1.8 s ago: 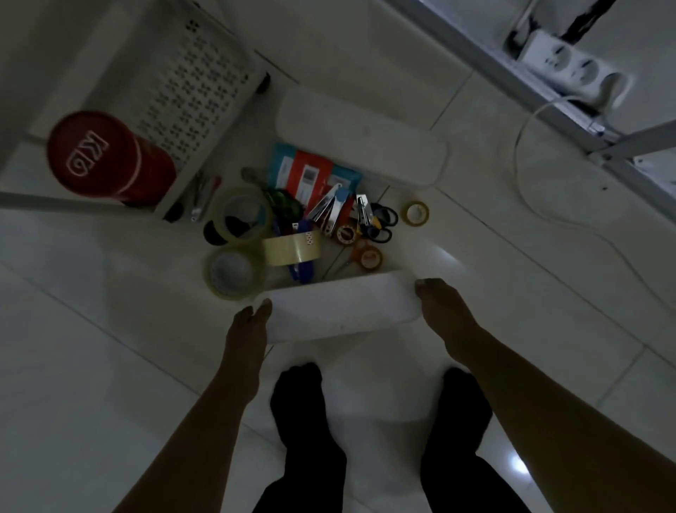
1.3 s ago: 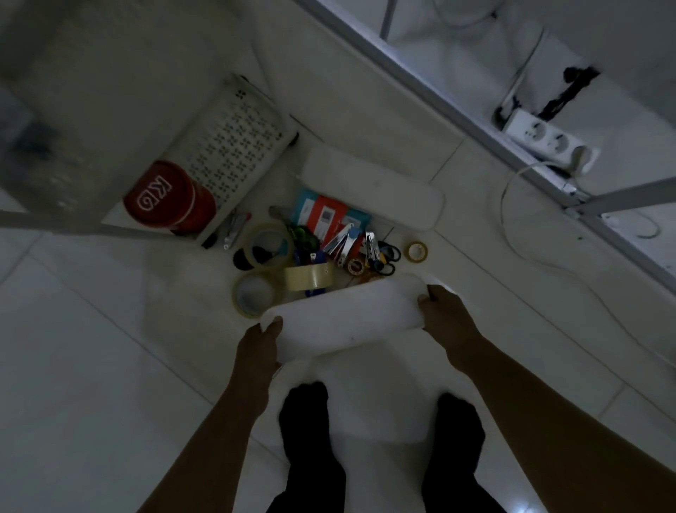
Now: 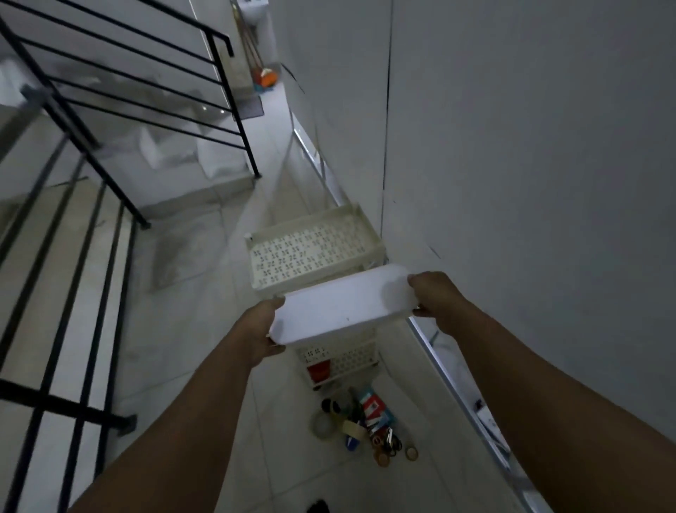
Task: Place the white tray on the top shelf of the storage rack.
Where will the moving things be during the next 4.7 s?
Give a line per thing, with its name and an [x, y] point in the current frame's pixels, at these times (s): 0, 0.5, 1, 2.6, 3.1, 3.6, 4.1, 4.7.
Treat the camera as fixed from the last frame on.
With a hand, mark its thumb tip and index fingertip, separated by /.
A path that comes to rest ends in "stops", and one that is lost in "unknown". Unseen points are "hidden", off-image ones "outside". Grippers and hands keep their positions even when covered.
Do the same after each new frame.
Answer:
white oblong tray: [343, 304] [307, 223] [304, 226] [305, 215] stops
off-white oblong tray: [401, 407] [401, 407] [401, 407] [401, 407] [401, 407] [401, 407] [402, 402] [409, 369]
left hand: [283, 296]/[278, 305] [250, 213]/[248, 226] [258, 213]/[254, 223] [319, 232]/[322, 238] [396, 364]/[395, 371] [382, 382]/[373, 383] [386, 375]/[372, 374] [378, 350]/[370, 350]
right hand: [409, 278]/[412, 283] [357, 189]/[362, 195] [344, 195]/[354, 202] [393, 224]/[389, 225] [431, 374]/[428, 378] [426, 416]/[427, 423] [427, 415]/[430, 420] [449, 370]/[447, 371]

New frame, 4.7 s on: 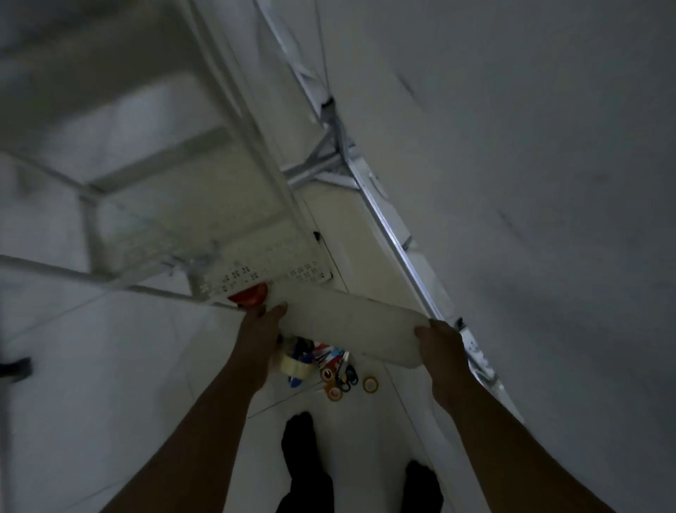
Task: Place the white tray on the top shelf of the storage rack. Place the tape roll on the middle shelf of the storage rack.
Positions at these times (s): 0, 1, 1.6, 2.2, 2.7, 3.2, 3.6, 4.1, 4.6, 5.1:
off-white oblong tray: [349, 324] hidden outside outside outside hidden hidden hidden hidden hidden
large clear tape roll: [280, 334] [280, 334] [280, 334] [280, 334] [280, 334] [280, 334] [280, 334] [280, 334] [277, 340] [267, 329]
large clear tape roll: [295, 365] [295, 365] [295, 365] [295, 365] [295, 365] [295, 365] [295, 365] [294, 367] [301, 366] [301, 351]

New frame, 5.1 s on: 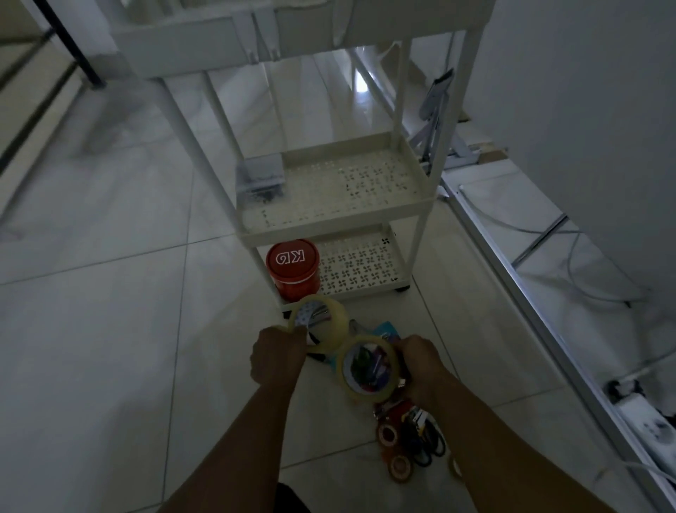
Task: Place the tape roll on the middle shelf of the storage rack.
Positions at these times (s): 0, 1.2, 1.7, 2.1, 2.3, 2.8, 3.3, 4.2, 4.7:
large clear tape roll: hidden hidden [251, 180] [253, 175] [245, 174] [250, 159] [340, 123] [349, 141] [349, 141]
large clear tape roll: [319, 324] [343, 147] [334, 158] [325, 154] [314, 158] [326, 169] [323, 168] stops
large clear tape roll: [369, 368] [382, 156] [386, 147] [381, 149] [379, 153] [385, 153] stops
left hand: [303, 322]/[287, 337] [319, 132]/[288, 161] [324, 137]/[288, 147] [314, 133]/[284, 142] [302, 140]/[273, 145] [288, 141]/[281, 148] [347, 132]/[349, 123] [381, 179]/[375, 168] [380, 334]/[372, 305]
right hand: [387, 346]/[384, 352] [390, 172]/[382, 167] [387, 156]/[376, 151] [386, 192]/[373, 178] [380, 190]/[370, 184] [333, 191]/[325, 179] [367, 183]/[368, 194] [389, 198]/[387, 203] [421, 341]/[422, 321]

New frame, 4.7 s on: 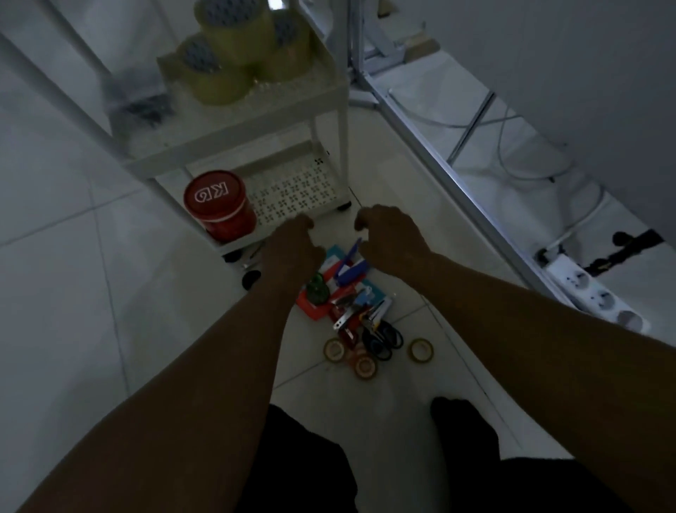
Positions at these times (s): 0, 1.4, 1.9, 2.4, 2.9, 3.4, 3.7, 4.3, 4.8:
small amber tape roll: [420, 350] hidden hidden [304, 118] hidden hidden hidden hidden [295, 76]
small orange tape roll: [335, 350] hidden [330, 282] [275, 94] [271, 78] hidden hidden hidden hidden
left hand: [322, 248]/[309, 223] [341, 365]/[341, 348] [347, 285]/[342, 269] [289, 94]/[261, 80] [280, 73]/[269, 89] [276, 83]/[281, 78] [282, 78]/[275, 70] [279, 88]/[275, 70] [273, 67]/[273, 55]
right hand: [363, 245]/[361, 227] [381, 345]/[392, 329] [360, 289]/[367, 281] [293, 129]/[300, 99] [285, 67]/[282, 66] [277, 71]/[274, 66] [283, 76]/[277, 73] [288, 60]/[288, 64] [304, 98]/[293, 84]

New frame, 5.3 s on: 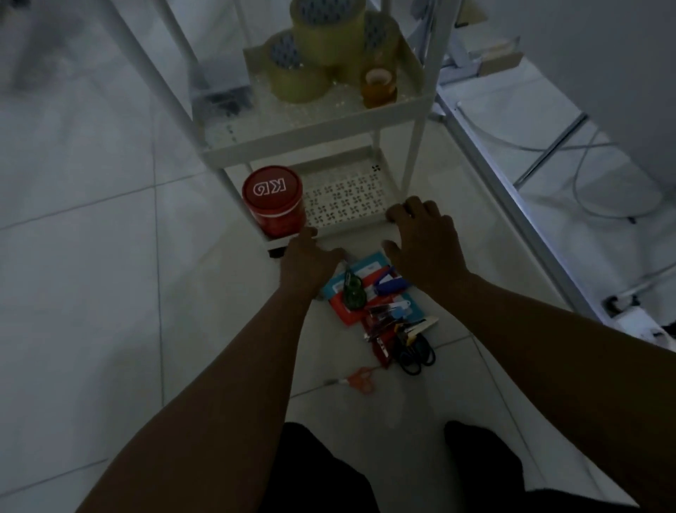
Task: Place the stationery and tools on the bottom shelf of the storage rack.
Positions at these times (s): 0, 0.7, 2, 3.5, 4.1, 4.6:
small green glass bottle: [354, 290] [354, 290] hidden [343, 239] [338, 223] [344, 215]
small black bottle: [308, 279] [308, 279] [319, 288] [340, 194] [338, 184] [341, 179]
blue stapler, pen and metal tool bunch: [391, 285] [391, 285] [419, 302] [381, 222] [363, 205] [362, 199]
left hand: [353, 246]/[320, 232] [358, 292]/[337, 280] [333, 312]/[301, 290] [347, 218]/[341, 221] [341, 202]/[336, 203] [342, 195]/[340, 194]
right hand: [387, 240]/[391, 215] [397, 312]/[381, 267] [388, 330]/[376, 300] [372, 202]/[385, 202] [352, 184]/[363, 184] [355, 168]/[362, 173]

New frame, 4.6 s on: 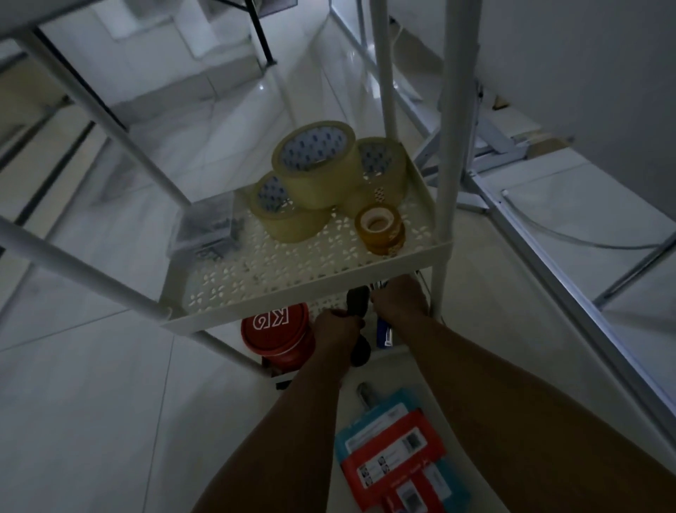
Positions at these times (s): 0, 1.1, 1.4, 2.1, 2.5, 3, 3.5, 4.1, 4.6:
small green glass bottle: [359, 349] [369, 337] [368, 335] [367, 330] stops
small black bottle: [358, 300] [344, 299] [344, 302] stops
blue stapler, pen and metal tool bunch: [384, 323] [382, 292] [382, 295] stops
red and blue packet: [389, 450] [389, 450] [389, 450] [389, 450] [389, 450] [351, 461] [325, 481] [296, 482] [296, 482]
red and blue packet: [423, 494] [423, 494] [423, 494] [423, 494] [423, 494] [388, 486] [360, 500] stops
left hand: [358, 322]/[356, 321] [356, 319]/[356, 300] [364, 340]/[372, 329] [374, 384]/[373, 382] outside outside outside outside [322, 501]/[316, 489]
right hand: [372, 290]/[383, 293] [380, 316]/[382, 299] [367, 332]/[374, 307] [406, 384]/[409, 381] outside outside/[415, 483] outside outside/[364, 485] [323, 455]/[312, 406]

